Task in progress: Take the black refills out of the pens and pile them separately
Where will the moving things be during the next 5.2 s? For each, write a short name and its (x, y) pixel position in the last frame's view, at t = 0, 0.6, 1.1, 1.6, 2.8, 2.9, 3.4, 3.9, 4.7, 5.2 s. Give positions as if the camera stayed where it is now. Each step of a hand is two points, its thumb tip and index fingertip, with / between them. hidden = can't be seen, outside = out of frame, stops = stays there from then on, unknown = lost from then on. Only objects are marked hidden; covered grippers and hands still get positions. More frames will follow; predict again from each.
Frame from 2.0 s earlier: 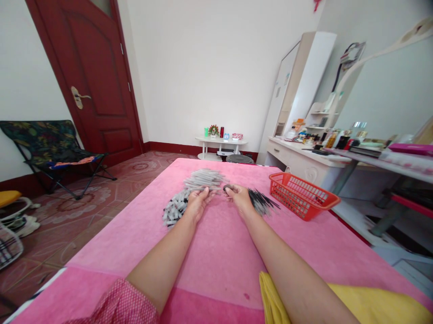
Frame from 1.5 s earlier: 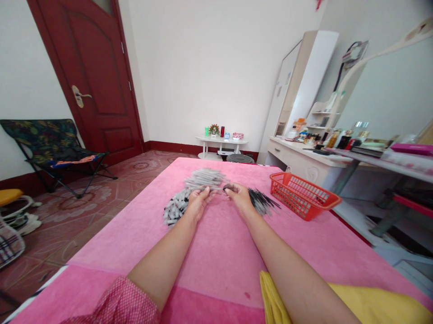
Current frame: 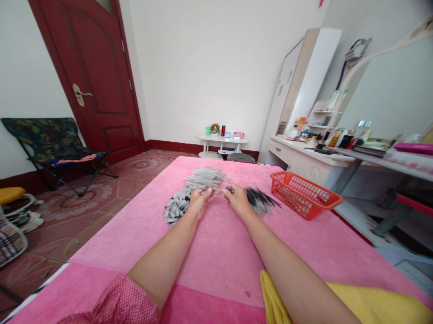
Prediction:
translucent gel pen: (216, 191) (216, 191) (216, 190) (218, 192) (226, 194) stops
left hand: (213, 189)/(212, 188) (213, 189)/(211, 188) (214, 189)/(211, 189) (214, 190)/(211, 188) (190, 192)/(187, 192) (190, 188)/(188, 189) (195, 185)/(196, 186) (199, 193)/(194, 191) (205, 183)/(207, 185) (220, 201)/(221, 197)

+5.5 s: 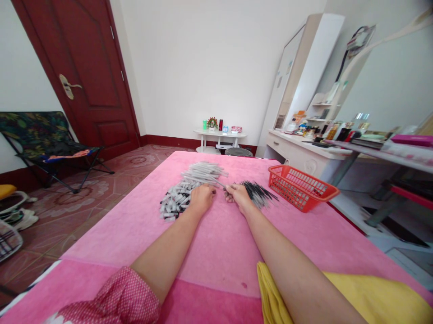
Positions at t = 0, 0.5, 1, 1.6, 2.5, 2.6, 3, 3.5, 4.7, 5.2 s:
translucent gel pen: (223, 185) (224, 184) (220, 184) (219, 181) (222, 183) (222, 183) (221, 182) (220, 180) (295, 171) hidden
left hand: (214, 194)/(217, 193) (200, 176)/(199, 175) (198, 175)/(197, 175) (204, 180)/(203, 173) (209, 181)/(211, 189) (209, 182)/(210, 189) (208, 183)/(211, 180) (202, 174)/(207, 179) (216, 189)/(214, 198) (209, 188)/(210, 178)
right hand: (225, 186)/(224, 190) (226, 185)/(226, 187) (223, 187)/(225, 190) (232, 181)/(232, 183) (234, 181)/(235, 185) (233, 180)/(234, 185) (232, 179)/(232, 186) (230, 176)/(230, 185) (300, 175)/(300, 172) (247, 178)/(243, 175)

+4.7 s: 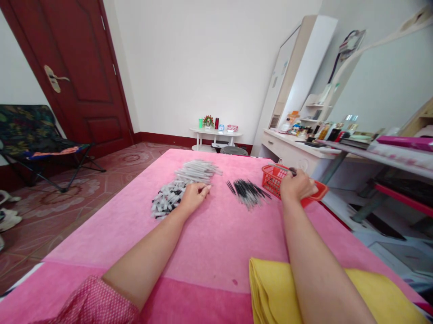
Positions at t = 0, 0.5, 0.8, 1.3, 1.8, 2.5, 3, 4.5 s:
translucent pen barrel: hidden hidden hidden (210, 179) (200, 184) (195, 182) (197, 183) (193, 178)
left hand: (210, 187)/(208, 196) (203, 186)/(204, 177) (201, 189)/(201, 181) (207, 180)/(207, 179) (206, 179)/(204, 182) (193, 175)/(191, 179) (203, 179)/(201, 181) (191, 174)/(191, 176)
right hand: (291, 174)/(292, 171) (241, 176)/(236, 173) (211, 194)/(207, 187) (219, 182)/(214, 184) (230, 193)/(235, 192) (223, 184)/(221, 185) (224, 182)/(221, 183) (217, 186)/(214, 181)

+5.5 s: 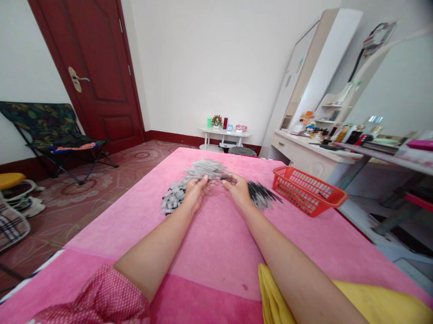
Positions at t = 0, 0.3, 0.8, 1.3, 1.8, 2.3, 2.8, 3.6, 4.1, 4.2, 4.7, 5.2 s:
translucent pen barrel: (212, 179) (213, 179) (215, 181) (214, 181) (214, 181) (214, 181) (214, 182) (215, 183) (216, 181) (220, 185) stops
left hand: (209, 176)/(208, 178) (210, 177)/(209, 179) (212, 179)/(210, 178) (212, 179)/(211, 179) (212, 179)/(211, 179) (211, 178)/(210, 179) (212, 179)/(211, 180) (213, 180)/(210, 179) (211, 176)/(212, 182) (204, 176)/(203, 179) (200, 192)/(201, 190) (200, 193)/(201, 192)
right hand: (223, 182)/(222, 178) (223, 182)/(221, 178) (224, 179)/(223, 184) (223, 178)/(223, 187) (222, 179)/(223, 184) (223, 178)/(222, 188) (221, 178)/(223, 190) (219, 178)/(222, 190) (219, 183)/(217, 187) (223, 185)/(222, 189) stops

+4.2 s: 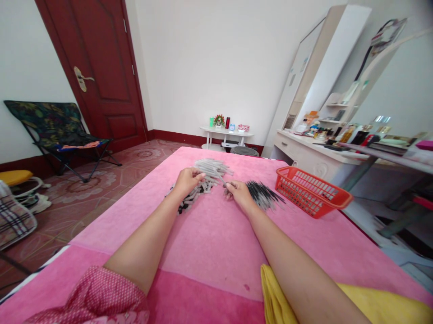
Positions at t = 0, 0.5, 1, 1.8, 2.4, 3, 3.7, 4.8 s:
translucent pen barrel: (223, 184) (224, 184) (225, 184) (223, 185) (220, 185) (219, 185) (220, 186) (231, 178)
left hand: (206, 175)/(206, 178) (202, 191)/(203, 190) (203, 192)/(204, 191) (205, 179)/(205, 177) (206, 179)/(207, 179) (207, 176)/(206, 179) (210, 178)/(207, 181) (212, 185)/(214, 185)
right hand: (225, 184)/(224, 188) (228, 187)/(227, 190) (228, 188)/(227, 190) (226, 187)/(227, 190) (225, 190)/(225, 191) (225, 190)/(224, 189) (226, 189)/(223, 189) (234, 179)/(230, 182)

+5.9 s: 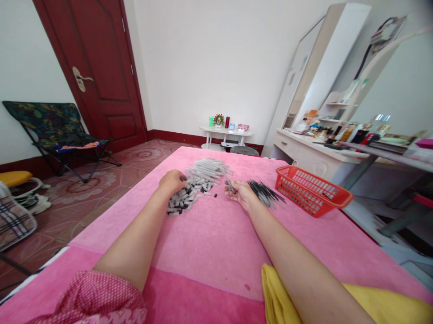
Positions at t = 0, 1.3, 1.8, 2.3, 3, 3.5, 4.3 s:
translucent pen barrel: (230, 185) (221, 179) (220, 180) (225, 174) (225, 178) (226, 177) (298, 171)
translucent pen cap: hidden (197, 176) (201, 179) (203, 178) (209, 181) (211, 177) (289, 169)
left hand: (186, 186)/(187, 181) (204, 176)/(203, 177) (209, 180)/(210, 179) (209, 174)/(209, 182) (215, 176)/(206, 187) (214, 172)/(210, 185) (196, 170)/(198, 174)
right hand: (230, 181)/(226, 184) (226, 184)/(224, 183) (228, 184)/(225, 182) (234, 176)/(230, 173) (236, 178)/(231, 177) (232, 181)/(228, 181) (306, 178)/(306, 174)

